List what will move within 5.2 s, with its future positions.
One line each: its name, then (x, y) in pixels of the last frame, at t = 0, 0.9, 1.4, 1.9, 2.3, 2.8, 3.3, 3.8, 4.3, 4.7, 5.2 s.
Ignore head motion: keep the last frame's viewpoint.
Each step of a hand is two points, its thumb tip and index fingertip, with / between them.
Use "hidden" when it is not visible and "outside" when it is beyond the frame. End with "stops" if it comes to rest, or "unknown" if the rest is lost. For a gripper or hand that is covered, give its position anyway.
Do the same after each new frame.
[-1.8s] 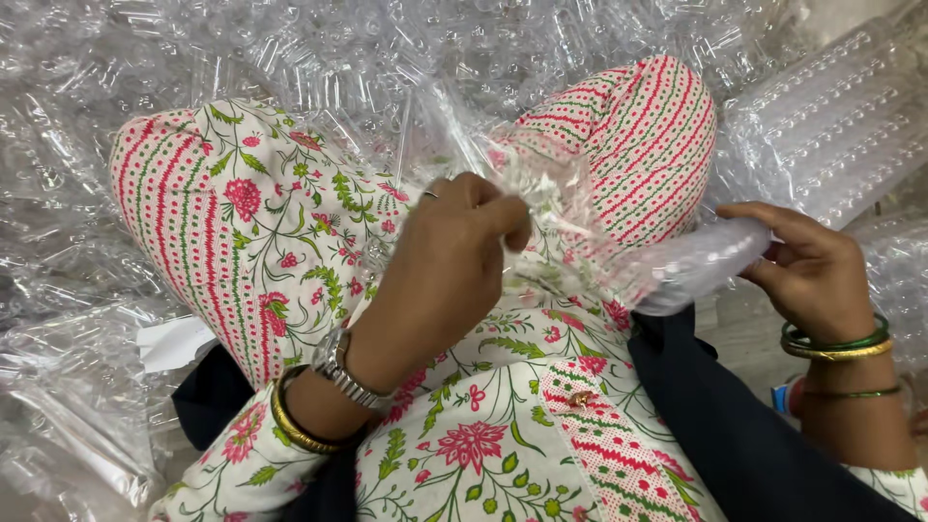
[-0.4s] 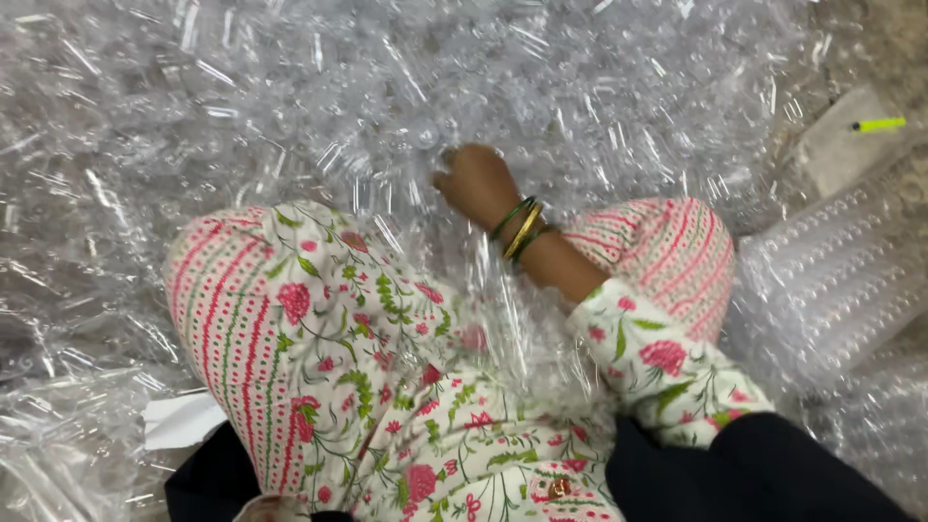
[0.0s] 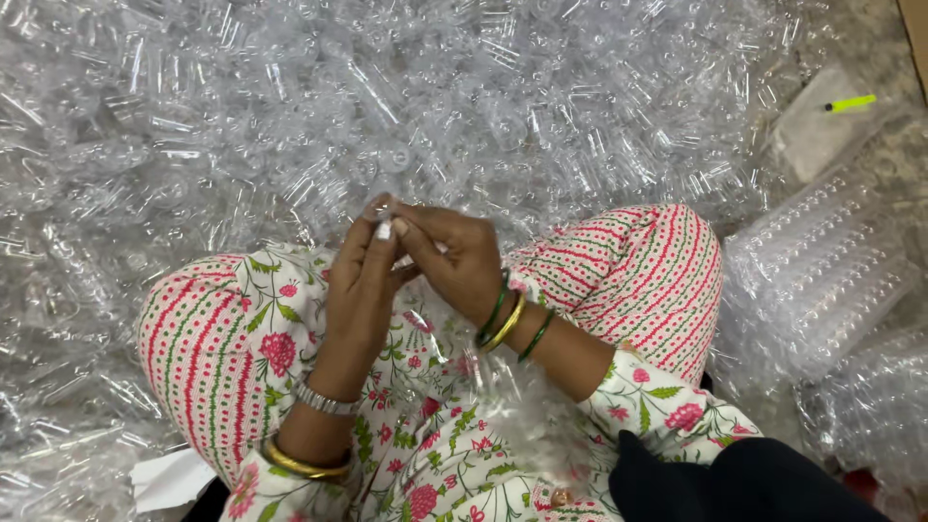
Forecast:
stack of clear plastic cups: (387, 225) (321, 232) (334, 223) (261, 194) (283, 218) (271, 201) (253, 223) (314, 251) (339, 278) (369, 308) (357, 331)
left hand: (388, 227)/(395, 198) (288, 215)/(335, 211) (363, 234)/(292, 167) (278, 202)/(256, 152) (258, 202)/(281, 181) (210, 179)/(275, 160) (195, 199)/(259, 178) (269, 228)/(325, 199) (289, 253)/(352, 233) (329, 285)/(377, 254) (317, 306)/(370, 272)
right hand: (404, 226)/(396, 205) (396, 155)/(384, 111) (347, 178)/(352, 153) (327, 132)/(328, 127) (315, 149)/(317, 85) (280, 98)/(190, 37) (290, 124)/(292, 56) (316, 180)/(258, 86) (469, 208)/(460, 169) (451, 220)/(440, 169) (409, 221)/(404, 183)

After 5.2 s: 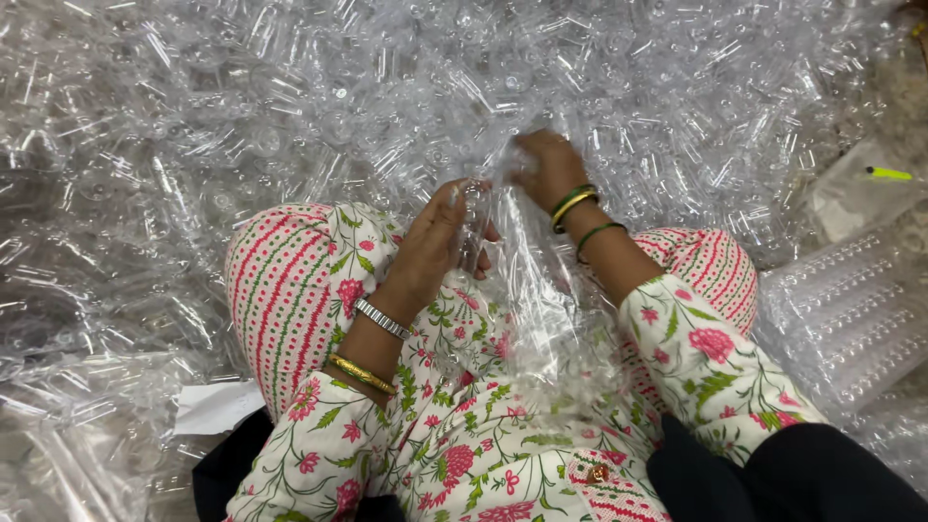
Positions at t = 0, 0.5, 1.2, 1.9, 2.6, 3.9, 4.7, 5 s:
stack of clear plastic cups: (473, 228) (480, 238) (490, 253) (511, 229) (508, 209) (530, 196) (544, 203) (528, 186)
left hand: (455, 195)/(487, 188) (475, 213)/(494, 201) (475, 214)/(521, 254) (498, 220)/(513, 229) (506, 220)/(507, 173) (523, 214)/(519, 176) (518, 195)/(549, 191) (513, 188)/(520, 147)
right hand: (506, 171)/(509, 139) (544, 148)/(529, 128) (544, 187)/(525, 161) (569, 139)/(542, 149) (546, 168)/(540, 175) (582, 148)/(572, 132) (596, 146)/(592, 151) (561, 169)/(571, 177)

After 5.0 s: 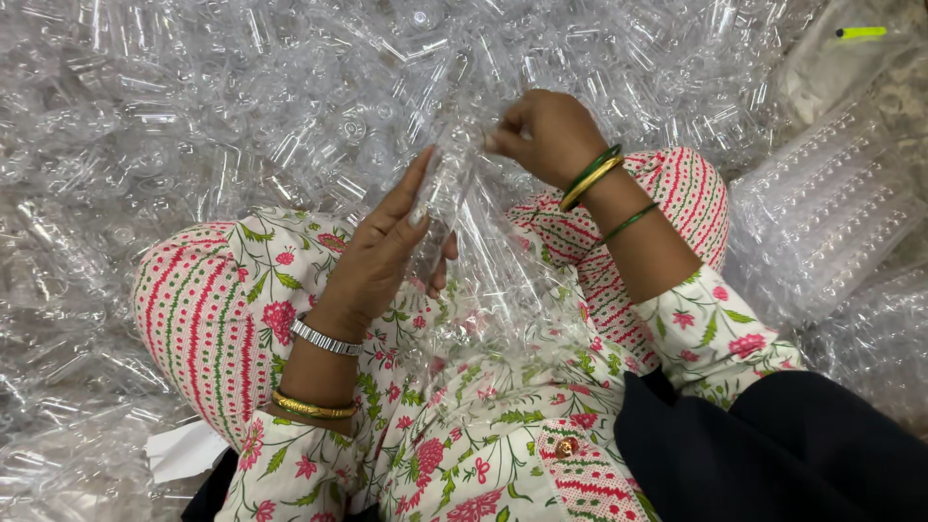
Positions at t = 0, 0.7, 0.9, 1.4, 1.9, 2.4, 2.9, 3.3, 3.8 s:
stack of clear plastic cups: (447, 203) (470, 219) (467, 206) (467, 204) (473, 190) (467, 214) (484, 222) (488, 214) (484, 207)
left hand: (426, 215)/(429, 152) (444, 247)/(454, 189) (445, 245)/(458, 188) (448, 253)/(447, 185) (451, 241)/(445, 177) (454, 254)/(445, 192) (467, 270)/(468, 203) (461, 271)/(462, 204) (464, 261)/(457, 194)
right hand: (494, 153)/(508, 157) (542, 127)/(518, 71) (520, 151)/(487, 112) (533, 143)/(502, 126) (521, 137)/(519, 144) (495, 174)/(484, 147) (571, 128)/(534, 92) (582, 133)/(552, 109) (573, 134)/(560, 85)

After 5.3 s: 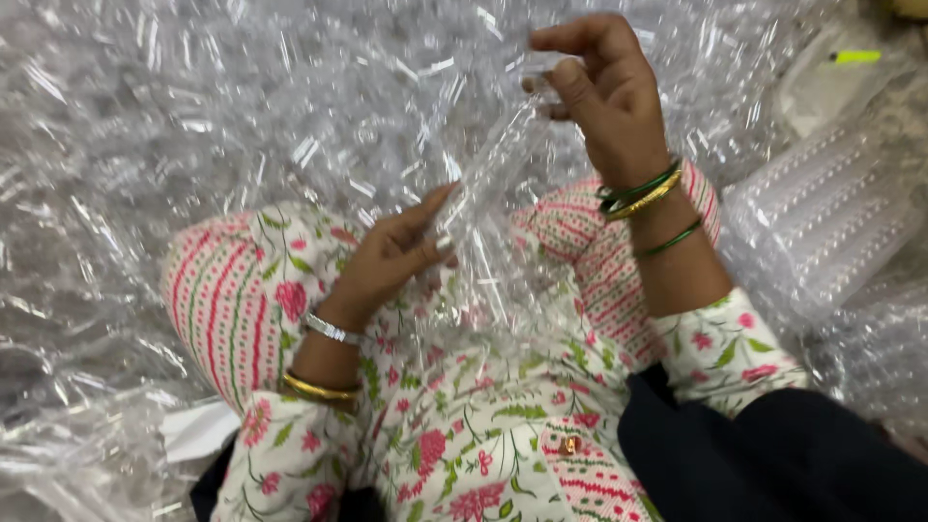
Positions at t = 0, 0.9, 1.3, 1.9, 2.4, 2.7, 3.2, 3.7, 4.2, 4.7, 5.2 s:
clear plastic bag: (493, 276) (514, 286) (548, 301) (532, 300) (509, 290) (519, 261) (506, 289) (538, 311) (575, 285) (576, 298) (582, 303)
stack of clear plastic cups: (489, 171) (735, 359) (706, 400) (653, 386) (614, 376) (668, 398) (704, 453) (593, 387) (532, 376) hidden hidden
left hand: (441, 243)/(451, 191) (540, 386)/(508, 356) (611, 482)/(664, 442) outside/(843, 516) (515, 498)/(519, 429) (627, 502)/(691, 414) (676, 511)/(703, 431) outside/(785, 521) outside outside outside
right hand: (574, 57)/(554, 54) (745, 385)/(739, 345) (779, 429)/(767, 380) (714, 443)/(688, 418) (714, 448)/(684, 395) (748, 469)/(720, 416) (771, 507)/(726, 437) (727, 451)/(712, 436) (630, 466)/(626, 453) (618, 401)/(617, 389) (615, 409)/(613, 400)

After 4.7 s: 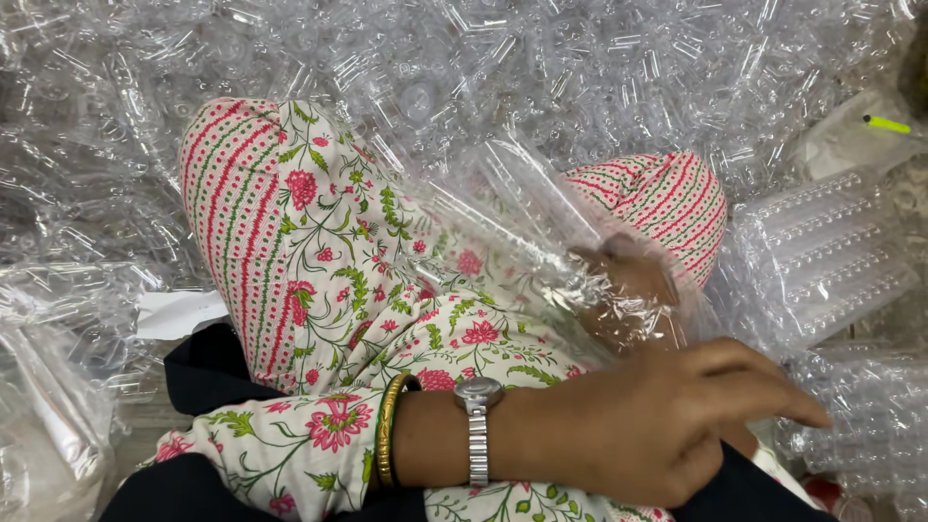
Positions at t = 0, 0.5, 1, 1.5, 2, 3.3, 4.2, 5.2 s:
clear plastic bag: (551, 246) (556, 256) (530, 251) (492, 227) stops
left hand: (697, 441)/(806, 427) (703, 482)/(831, 505) (540, 256)/(520, 267) outside outside outside outside outside
right hand: (569, 290)/(571, 282) (564, 307)/(565, 300) (667, 308)/(638, 296) outside outside outside outside outside

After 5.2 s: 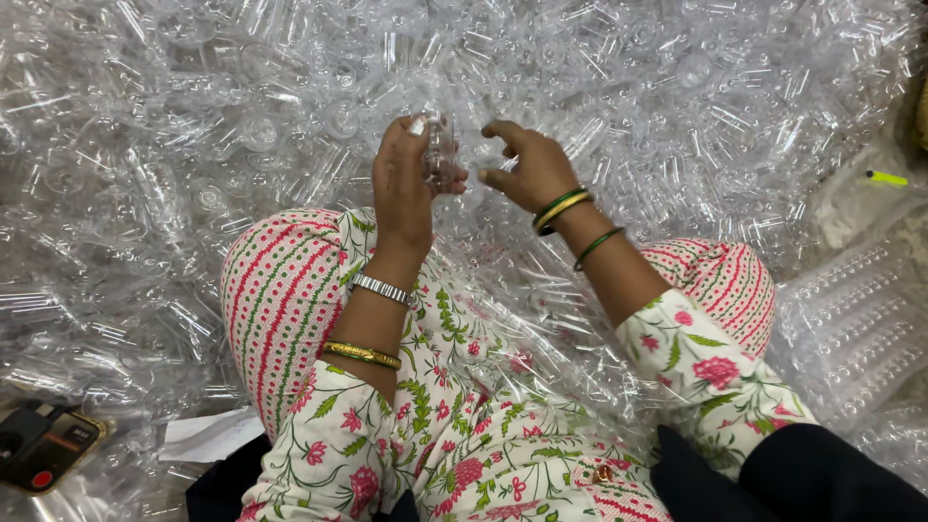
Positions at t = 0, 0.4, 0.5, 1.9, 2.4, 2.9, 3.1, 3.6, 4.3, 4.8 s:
stack of clear plastic cups: (438, 152) (471, 188) (470, 191) (483, 196) (536, 229) (557, 201) (548, 202) (554, 210) (560, 190) (521, 151)
left hand: (418, 130)/(434, 126) (460, 150)/(476, 145) (466, 155)/(487, 160) (469, 160)/(490, 159) (530, 224)/(537, 232) (525, 216)/(544, 205) (525, 215)/(540, 180) (533, 232)/(545, 171) (540, 218)/(550, 165) (497, 158)/(493, 108)
right hand: (488, 173)/(487, 131) (510, 175)/(518, 69) (509, 182)/(517, 56) (617, 137)/(567, 108) (626, 216)/(614, 163) (595, 199)/(600, 129) (592, 193)/(587, 134) (614, 189)/(596, 142) (624, 141)/(619, 147) (546, 174)/(530, 156)

